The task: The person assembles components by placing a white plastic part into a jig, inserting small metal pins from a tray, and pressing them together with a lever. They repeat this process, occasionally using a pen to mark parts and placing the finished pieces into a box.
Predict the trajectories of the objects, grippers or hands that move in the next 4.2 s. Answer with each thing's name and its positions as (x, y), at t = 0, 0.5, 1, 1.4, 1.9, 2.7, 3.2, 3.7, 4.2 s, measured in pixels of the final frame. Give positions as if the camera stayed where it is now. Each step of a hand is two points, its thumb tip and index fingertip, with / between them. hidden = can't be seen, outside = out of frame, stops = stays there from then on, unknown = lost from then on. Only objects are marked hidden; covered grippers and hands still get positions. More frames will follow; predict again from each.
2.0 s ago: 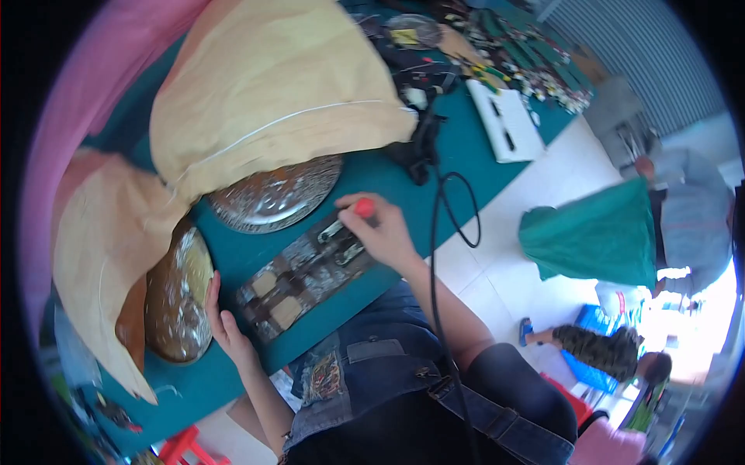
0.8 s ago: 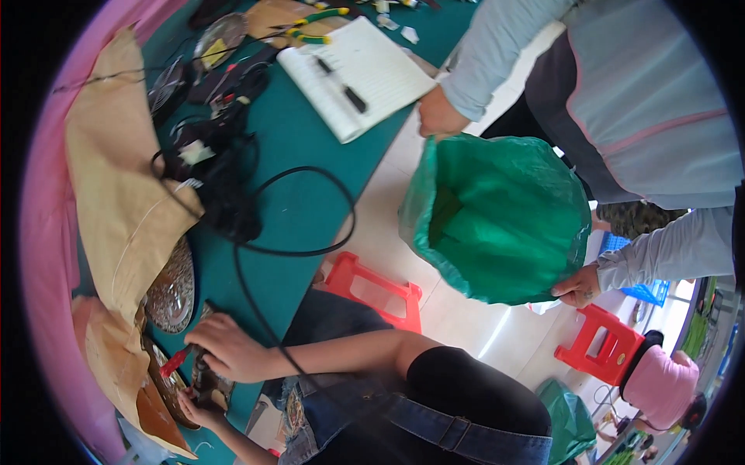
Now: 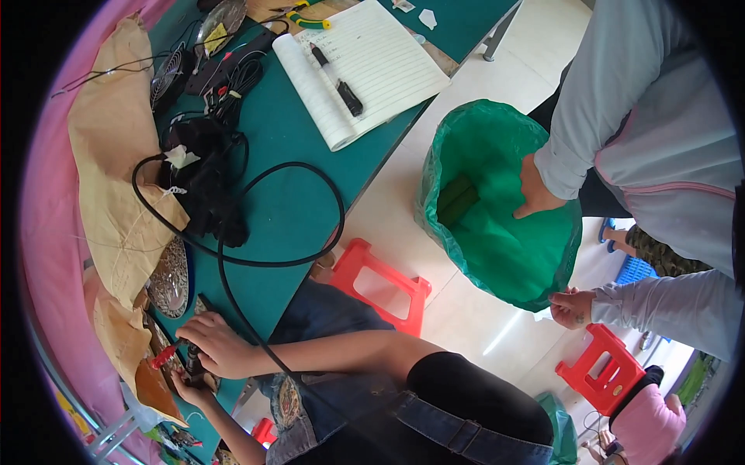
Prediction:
metal press jig with red lever: (194, 355) (202, 350) (205, 350) (206, 351) (206, 350) (214, 347) (220, 344) (200, 361) (202, 360)
left hand: (170, 371)/(177, 368) (175, 372)/(178, 365) (177, 374)/(177, 364) (177, 373)/(181, 368) (177, 374)/(179, 366) (179, 371)/(185, 367) (182, 369)/(190, 365) outside/(162, 458) outside
right hand: (204, 355)/(181, 334) (207, 352)/(183, 331) (208, 354)/(183, 333) (208, 355)/(183, 333) (208, 353)/(184, 333) (206, 349)/(185, 330) (209, 332)/(193, 320) (215, 312)/(199, 297) (222, 319)/(200, 292)

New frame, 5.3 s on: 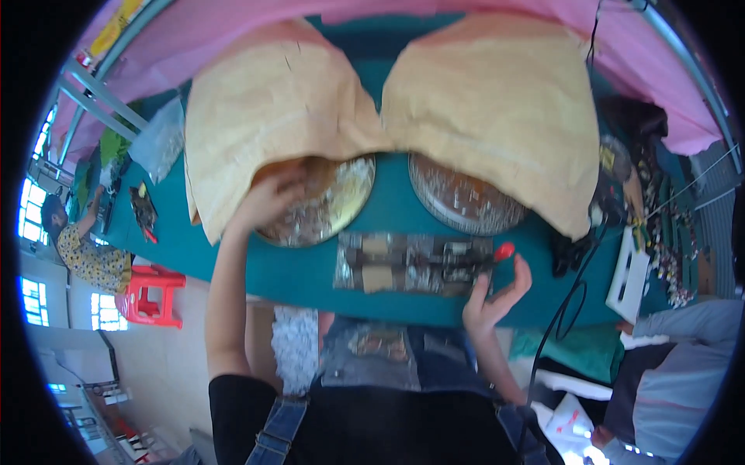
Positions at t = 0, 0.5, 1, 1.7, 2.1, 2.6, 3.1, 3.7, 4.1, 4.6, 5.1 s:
left hand: (302, 191)/(300, 176) (300, 156)/(292, 138) (362, 284)/(364, 276) (368, 288)/(369, 278) (370, 286)/(370, 249) (367, 276)/(367, 258) (323, 213)/(318, 192) (300, 148)/(291, 132) (354, 288)/(362, 250) (369, 279)/(364, 263) (371, 278)/(364, 261)
right hand: (483, 277)/(518, 261) (453, 292)/(466, 280) (388, 278)/(381, 262) (387, 287)/(388, 279) (389, 284)/(391, 275) (382, 271)/(379, 257) (380, 272)/(375, 261) (376, 276)/(370, 262) (379, 278)/(372, 262) (501, 281)/(505, 278) (491, 181)/(498, 168)

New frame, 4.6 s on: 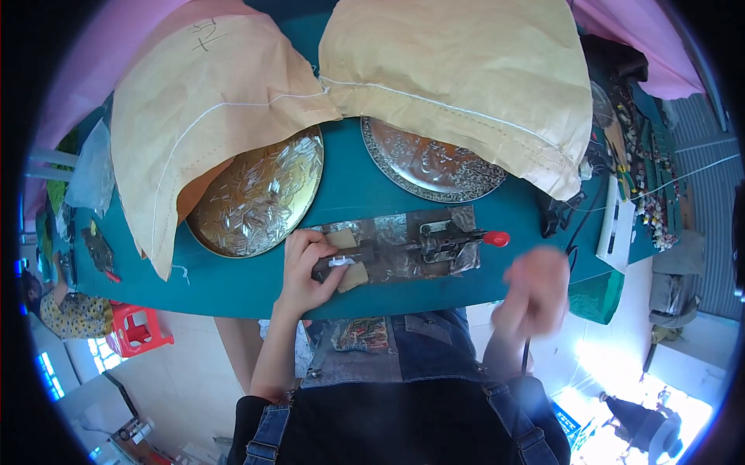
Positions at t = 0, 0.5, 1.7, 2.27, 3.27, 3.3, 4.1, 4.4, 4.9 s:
white plastic clip half: hidden hidden hidden (493, 190) (342, 248) stops
white plastic clip half: hidden hidden (453, 141) (429, 134) stops
left hand: (342, 266)/(332, 252) (343, 264)/(333, 249) (345, 262)/(335, 246) (345, 260)/(336, 244) (348, 260)/(333, 226) (348, 261)/(334, 227) (348, 263)/(339, 244) stops
right hand: (498, 272)/(504, 273) (464, 134)/(472, 118) (455, 131)/(461, 114) (507, 187)/(496, 176) (346, 253)/(336, 240) (349, 255)/(339, 242) (351, 265)/(342, 245) (354, 264)/(342, 240) (361, 257)/(353, 241)

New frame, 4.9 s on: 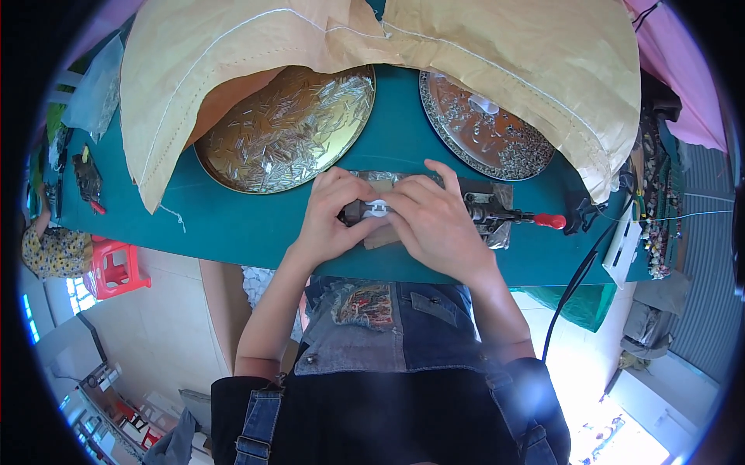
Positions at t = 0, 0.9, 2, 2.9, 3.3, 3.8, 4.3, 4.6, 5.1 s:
right hand: (394, 215)/(388, 196) (350, 141)/(354, 138) (475, 180)/(478, 177) (406, 210)/(410, 211) (490, 154)/(495, 149) (473, 138)/(482, 130) (433, 169)/(430, 163) (391, 197)/(388, 190) (381, 216)/(374, 204)

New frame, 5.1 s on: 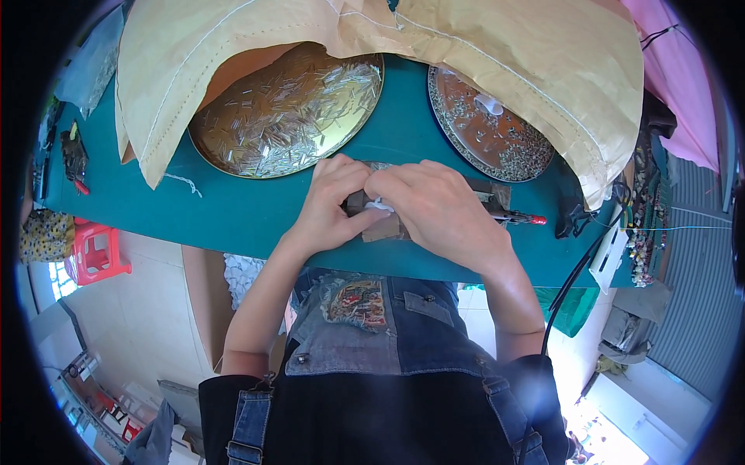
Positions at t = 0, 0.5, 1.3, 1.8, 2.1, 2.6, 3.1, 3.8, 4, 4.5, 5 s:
metal press jig with red lever: (426, 205) (426, 205) (426, 205) (426, 205) (426, 205) (416, 207) (440, 206) (444, 205) stops
right hand: (385, 208)/(380, 195) (389, 215)/(389, 203) (392, 213)/(387, 208) (387, 213)/(386, 207) (506, 206)/(517, 186) (536, 215)/(555, 217) (572, 223)/(567, 206) (566, 223)/(561, 209) (569, 222)/(558, 211) (545, 208)/(548, 208) (541, 207)/(545, 209)

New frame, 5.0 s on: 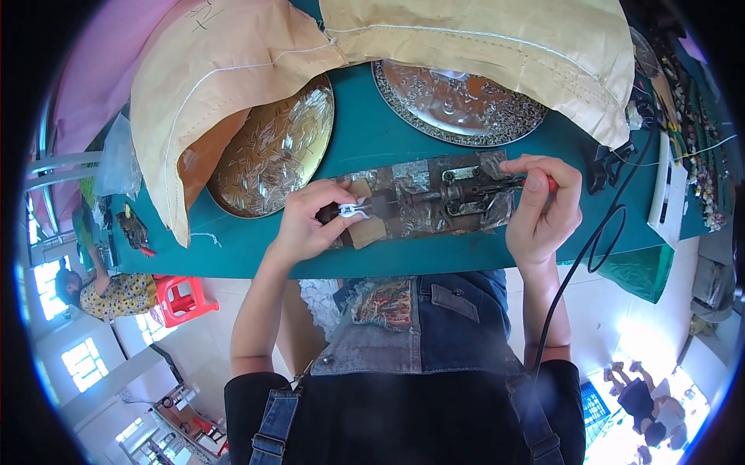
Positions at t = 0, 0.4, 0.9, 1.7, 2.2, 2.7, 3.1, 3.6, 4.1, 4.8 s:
metal press jig with red lever: (416, 199) (413, 198) (407, 198) (423, 199) (433, 199) (399, 201) (403, 199) (402, 199) (425, 202) (400, 203)
white plastic clip half: (352, 214) (352, 215) (357, 214) (362, 214) (364, 214) (360, 214) (364, 215) (359, 215) (368, 227) (340, 272)
white plastic clip half: (350, 207) (351, 208) (357, 207) (361, 207) (363, 208) (359, 209) (363, 210) (357, 209) (365, 211) (338, 255)
left hand: (357, 215)/(350, 204) (360, 217)/(353, 206) (363, 214)/(357, 205) (368, 217)/(361, 206) (368, 217)/(362, 205) (367, 216)/(359, 206) (371, 218)/(365, 206) (364, 222)/(353, 205) (370, 240)/(351, 222) (345, 271)/(324, 273)
right hand: (522, 165)/(528, 165) (526, 165)/(527, 166) (548, 170)/(551, 147) (606, 164)/(592, 145) (579, 165)/(584, 154) (554, 158)/(529, 132) (479, 170)/(466, 150) (517, 176)/(512, 175) (570, 173)/(570, 159) (523, 191)/(526, 170)

